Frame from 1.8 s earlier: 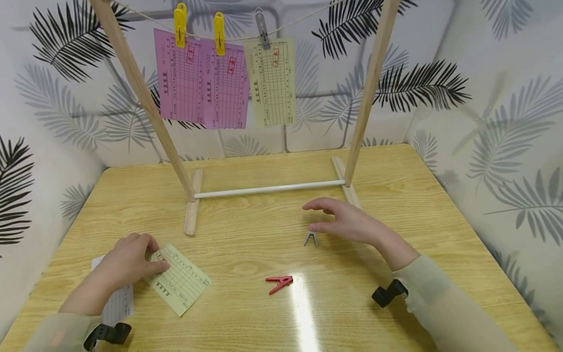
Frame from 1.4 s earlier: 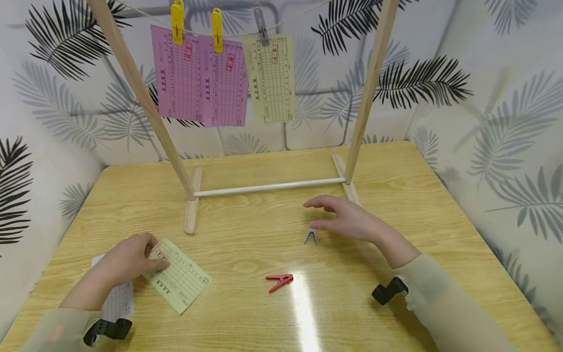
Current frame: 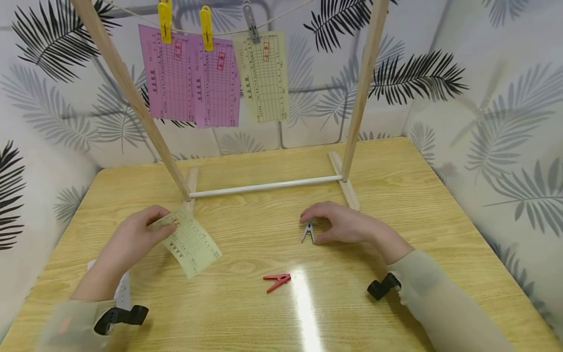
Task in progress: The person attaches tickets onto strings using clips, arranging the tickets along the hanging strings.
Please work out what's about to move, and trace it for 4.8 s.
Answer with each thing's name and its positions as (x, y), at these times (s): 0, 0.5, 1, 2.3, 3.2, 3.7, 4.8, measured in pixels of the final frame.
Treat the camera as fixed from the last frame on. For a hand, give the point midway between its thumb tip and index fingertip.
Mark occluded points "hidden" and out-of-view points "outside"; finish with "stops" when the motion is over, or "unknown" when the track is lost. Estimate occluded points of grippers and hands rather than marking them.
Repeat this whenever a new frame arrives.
pale yellow ticket: (188, 242) (198, 232) (212, 217) (229, 199) (235, 188) (243, 188) (281, 142)
grey clip: (308, 232) (306, 232) (302, 227) (297, 219) (301, 182) (308, 141) outside
left hand: (187, 218) (197, 207) (209, 194) (233, 178) (237, 170) (247, 167) (277, 124)
right hand: (307, 228) (304, 230) (301, 223) (291, 219) (299, 178) (309, 141) (309, 9)

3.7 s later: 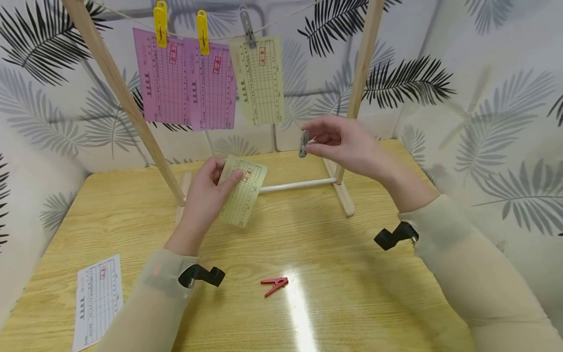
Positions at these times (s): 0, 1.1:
pale yellow ticket: (239, 192) (277, 145)
grey clip: (304, 144) (298, 2)
left hand: (243, 170) (273, 127)
right hand: (304, 143) (305, 14)

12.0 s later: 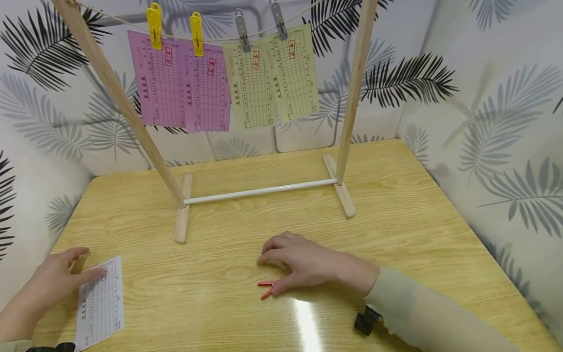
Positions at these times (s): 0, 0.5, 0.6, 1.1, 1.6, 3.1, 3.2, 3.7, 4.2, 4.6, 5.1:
white ticket: (100, 302) (101, 301) (102, 299) (113, 287) (130, 268) (127, 258) (127, 260) (113, 253) (115, 248) (125, 239) (151, 224)
red clip: (271, 287) (269, 285) (269, 283) (263, 274) (267, 249) (269, 236) (269, 236) (265, 227) (267, 218) (274, 197) (286, 158)
left hand: (113, 252) (116, 254) (117, 253) (128, 246) (142, 231) (143, 237) (141, 236) (123, 225) (126, 222) (140, 216) (167, 202)
right hand: (268, 268) (271, 272) (271, 272) (270, 266) (273, 246) (267, 233) (267, 233) (266, 224) (268, 213) (272, 197) (283, 155)

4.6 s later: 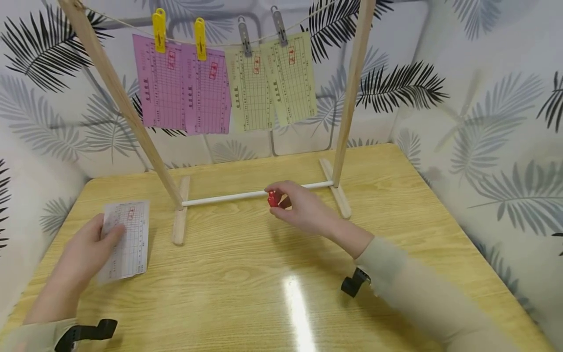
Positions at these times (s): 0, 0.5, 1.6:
white ticket: (124, 241) (153, 224) (276, 169)
red clip: (273, 198) (286, 160) (336, 8)
left hand: (138, 218) (166, 203) (270, 159)
right hand: (270, 199) (282, 157) (331, 18)

